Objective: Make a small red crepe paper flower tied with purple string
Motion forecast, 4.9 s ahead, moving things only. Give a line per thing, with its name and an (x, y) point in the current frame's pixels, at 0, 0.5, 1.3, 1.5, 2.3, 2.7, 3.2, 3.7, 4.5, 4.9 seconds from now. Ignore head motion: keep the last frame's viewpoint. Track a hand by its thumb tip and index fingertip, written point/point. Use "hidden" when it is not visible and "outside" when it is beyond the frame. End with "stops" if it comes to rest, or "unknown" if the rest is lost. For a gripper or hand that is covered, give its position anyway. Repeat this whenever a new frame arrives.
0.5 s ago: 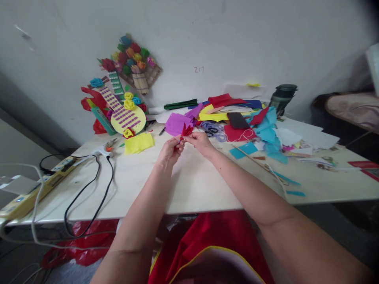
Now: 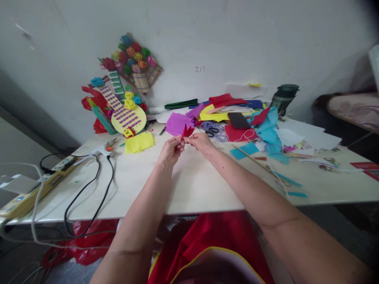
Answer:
folded red crepe paper: (185, 135) (186, 136) (188, 138) (190, 136) (189, 145) (190, 147) (190, 149) (190, 147) (190, 159) (185, 164)
left hand: (182, 140)/(184, 137) (183, 139)/(183, 138) (185, 141)/(184, 134) (185, 142)/(185, 132) (184, 142)/(182, 137) (189, 149)/(186, 139) (191, 150)/(188, 142) (189, 145)/(186, 141) (185, 138)/(187, 146) (182, 135)/(179, 148)
right hand: (183, 137)/(188, 142) (182, 138)/(189, 142) (186, 140)/(188, 144) (185, 137)/(189, 143) (188, 141)/(191, 143) (188, 144)/(190, 146) (188, 146)/(192, 147) (187, 145)/(192, 146) (185, 156)/(192, 154) (181, 159)/(186, 159)

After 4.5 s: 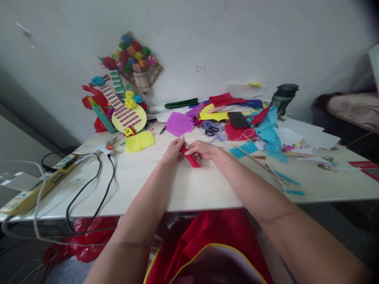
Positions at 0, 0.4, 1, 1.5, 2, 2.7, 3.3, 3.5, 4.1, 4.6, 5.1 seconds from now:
folded red crepe paper: (190, 158) (185, 163) (188, 144) (189, 142) (190, 144) (195, 142) (192, 143) (194, 143) (193, 149) (193, 148) (196, 148)
thin purple string: hidden hidden hidden (193, 150) (197, 151) (199, 151) (199, 150) (199, 152) (199, 152) (198, 148) (195, 141)
left hand: (185, 137)/(187, 145) (182, 134)/(179, 147) (187, 138)/(186, 141) (193, 147)/(191, 140) (190, 155)/(192, 145) (192, 146)/(194, 139) (191, 148)/(191, 142) (190, 148)/(192, 145) (193, 149)/(193, 150) (193, 149)/(193, 149) (196, 151)/(194, 152)
right hand: (185, 154)/(192, 153) (181, 158)/(186, 158) (187, 141)/(191, 142) (189, 141)/(192, 143) (190, 145)/(193, 145) (193, 141)/(195, 141) (192, 142)/(195, 142) (191, 143)/(193, 144) (192, 145)/(192, 145) (191, 139)/(192, 139) (191, 134)/(192, 135)

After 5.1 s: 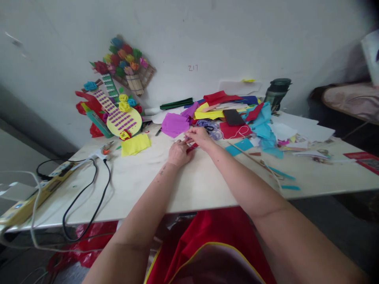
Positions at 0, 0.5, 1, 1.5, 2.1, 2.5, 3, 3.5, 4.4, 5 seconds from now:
thin purple string: (190, 141) (196, 142) (199, 138) (198, 136) (187, 142) (186, 142) (184, 142) (184, 143) (189, 144) (189, 145)
left hand: (192, 151)/(189, 152) (189, 146)/(187, 148) (189, 148)/(188, 149) (186, 143)/(184, 148) (186, 143)/(185, 145) (188, 146)/(189, 147) (188, 146)/(189, 147) (187, 146)/(189, 148) (188, 143)/(187, 146) (189, 141)/(188, 143)
right hand: (185, 134)/(186, 136) (190, 135)/(192, 137) (204, 133)/(199, 132) (205, 131)/(201, 126) (190, 144)/(185, 142) (187, 144)/(188, 145) (186, 142)/(187, 143) (186, 143)/(187, 144) (191, 141)/(191, 143) (190, 145)/(190, 147)

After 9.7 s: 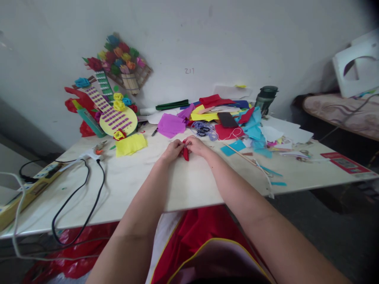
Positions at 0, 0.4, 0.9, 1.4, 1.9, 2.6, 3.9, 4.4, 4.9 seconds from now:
right hand: (188, 147)/(186, 147) (187, 148)/(185, 148) (186, 146)/(185, 144) (186, 146)/(183, 148) (189, 143)/(186, 145) (185, 138)/(187, 140) (188, 141)/(188, 139) (187, 146)/(185, 142) (184, 141)/(187, 145)

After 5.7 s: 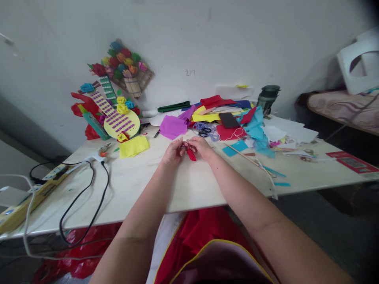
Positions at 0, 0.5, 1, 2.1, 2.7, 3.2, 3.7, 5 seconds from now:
right hand: (187, 141)/(189, 146) (188, 142)/(191, 146) (188, 140)/(189, 145) (189, 145)/(190, 149) (187, 152)/(188, 151) stops

